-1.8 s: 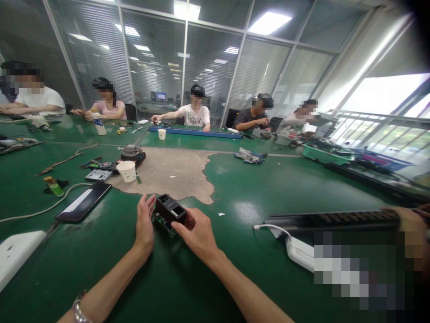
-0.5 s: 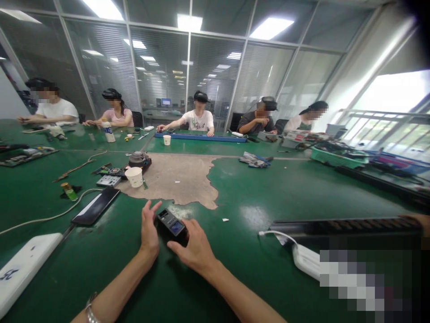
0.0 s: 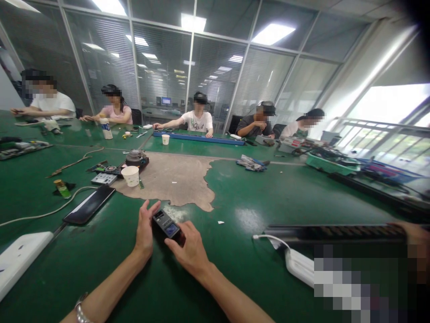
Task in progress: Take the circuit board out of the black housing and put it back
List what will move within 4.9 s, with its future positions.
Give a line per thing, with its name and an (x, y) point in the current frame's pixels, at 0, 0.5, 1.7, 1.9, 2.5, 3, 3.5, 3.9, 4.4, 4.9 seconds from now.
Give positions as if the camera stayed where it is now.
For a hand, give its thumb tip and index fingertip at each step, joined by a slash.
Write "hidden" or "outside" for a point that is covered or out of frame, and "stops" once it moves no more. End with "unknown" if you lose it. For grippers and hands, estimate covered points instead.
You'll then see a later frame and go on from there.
black plastic housing: (167, 227) (173, 220) (191, 209) (188, 212) (171, 224) (172, 229) (172, 227) (189, 215) (193, 221) (176, 219)
left hand: (142, 209)/(150, 200) (141, 210)/(143, 200) (153, 206)/(152, 197) (150, 206)/(152, 197) (143, 208)/(150, 199) (142, 206)/(149, 199) (142, 208)/(147, 199) stops
right hand: (169, 240)/(173, 231) (177, 229)/(180, 222) (192, 219)/(195, 212) (189, 222)/(192, 214) (171, 235)/(177, 222) (172, 242)/(176, 235) (171, 239)/(177, 239) (192, 223)/(193, 221) (196, 236)/(202, 224) (175, 232)/(181, 227)

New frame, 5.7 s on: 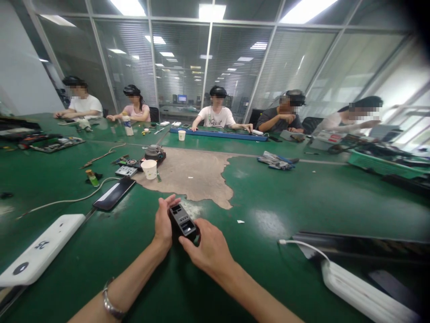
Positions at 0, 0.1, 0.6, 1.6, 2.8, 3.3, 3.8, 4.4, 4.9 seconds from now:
black plastic housing: (183, 222) (183, 223) (183, 227) (209, 216) (181, 226) (184, 228) (208, 206) (212, 211) (186, 221)
left hand: (161, 199)/(175, 196) (162, 200)/(175, 197) (162, 200)/(171, 194) (159, 198)/(166, 193) (155, 198)/(171, 194) (163, 200)/(177, 198) (160, 200)/(168, 193) stops
right hand: (186, 238)/(192, 230) (185, 238)/(192, 231) (183, 241)/(187, 226) (210, 225)/(217, 215) (180, 239)/(187, 226) (185, 245)/(189, 229) (212, 219)/(213, 209) (215, 223)/(218, 217) (189, 238)/(194, 225)

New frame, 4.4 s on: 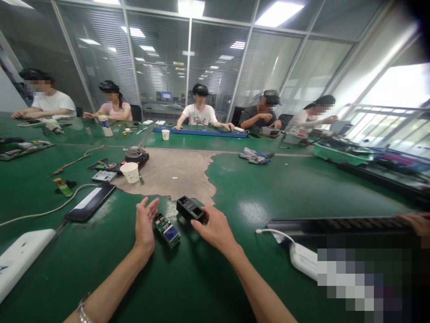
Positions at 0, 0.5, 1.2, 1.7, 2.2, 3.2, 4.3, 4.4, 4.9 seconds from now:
black plastic housing: (191, 211) (165, 225) (166, 228) (188, 213) (189, 212) (164, 231) (164, 237) (165, 235) (167, 241)
left hand: (138, 206)/(148, 198) (135, 207)/(148, 198) (137, 205)/(151, 198) (133, 201)/(148, 195) (139, 204)/(155, 198) (127, 208)/(149, 204) (140, 202)/(158, 204) (138, 204)/(157, 204) (126, 210)/(151, 207)
right hand: (194, 222)/(198, 216) (168, 241)/(173, 227) (169, 244)/(171, 230) (191, 222)/(194, 209) (194, 220)/(197, 213) (166, 243)/(172, 230) (167, 250)/(173, 230) (168, 251)/(173, 231) (172, 252)/(175, 237)

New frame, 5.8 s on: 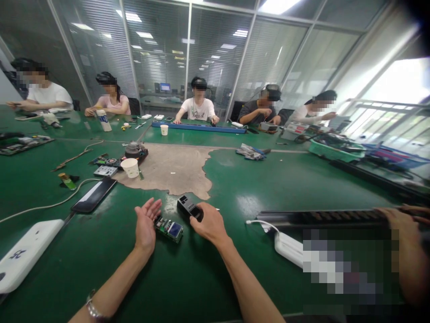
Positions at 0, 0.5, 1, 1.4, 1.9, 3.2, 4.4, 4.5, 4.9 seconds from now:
black plastic housing: (189, 209) (188, 212) (182, 213) (160, 221) (157, 229) (193, 223) (160, 218) (161, 220) (162, 222)
left hand: (138, 208)/(155, 200) (137, 198)/(151, 191) (136, 196)/(155, 192) (138, 193)/(157, 195) (138, 192)/(155, 195) (135, 196)/(158, 196) (134, 196)/(155, 196) stops
right hand: (193, 218)/(197, 210) (190, 221)/(195, 216) (183, 222)/(188, 215) (159, 233)/(168, 224) (153, 243)/(165, 229) (193, 234)/(197, 224) (158, 234)/(167, 223) (157, 235)/(167, 222) (159, 233)/(166, 225)

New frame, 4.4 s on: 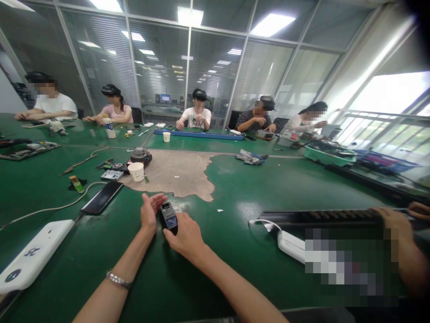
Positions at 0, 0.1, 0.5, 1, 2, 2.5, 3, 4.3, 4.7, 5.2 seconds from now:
black plastic housing: (169, 216) (170, 218) (171, 220) (188, 207) (174, 213) (170, 220) (169, 218) (184, 207) (170, 217) (169, 220)
right hand: (167, 231)/(175, 221) (166, 232)/(175, 220) (169, 230)/(175, 222) (190, 216)/(194, 213) (176, 220)/(180, 216) (166, 233)/(174, 214) (166, 230)/(173, 223) (186, 216)/(189, 213) (169, 225)/(175, 216) (168, 233)/(174, 223)

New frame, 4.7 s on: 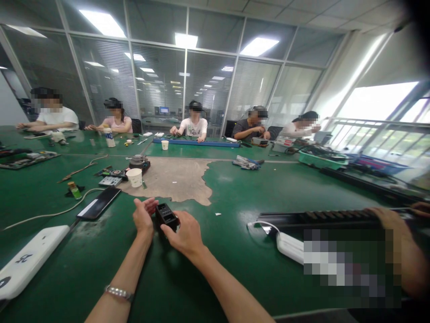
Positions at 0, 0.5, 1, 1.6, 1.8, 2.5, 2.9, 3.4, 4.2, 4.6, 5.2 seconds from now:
black plastic housing: (167, 218) (166, 222) (188, 202) (195, 212) (188, 204) (166, 219) (167, 222) (167, 214) (192, 210) (179, 209) (168, 216)
right hand: (166, 226)/(172, 217) (165, 234)/(171, 225) (191, 211)/(193, 206) (198, 218)/(204, 215) (191, 212)/(194, 210) (163, 228)/(173, 212) (167, 234)/(173, 218) (171, 223)/(173, 213) (194, 221)/(198, 212) (182, 218)/(183, 211) (168, 228)/(173, 213)

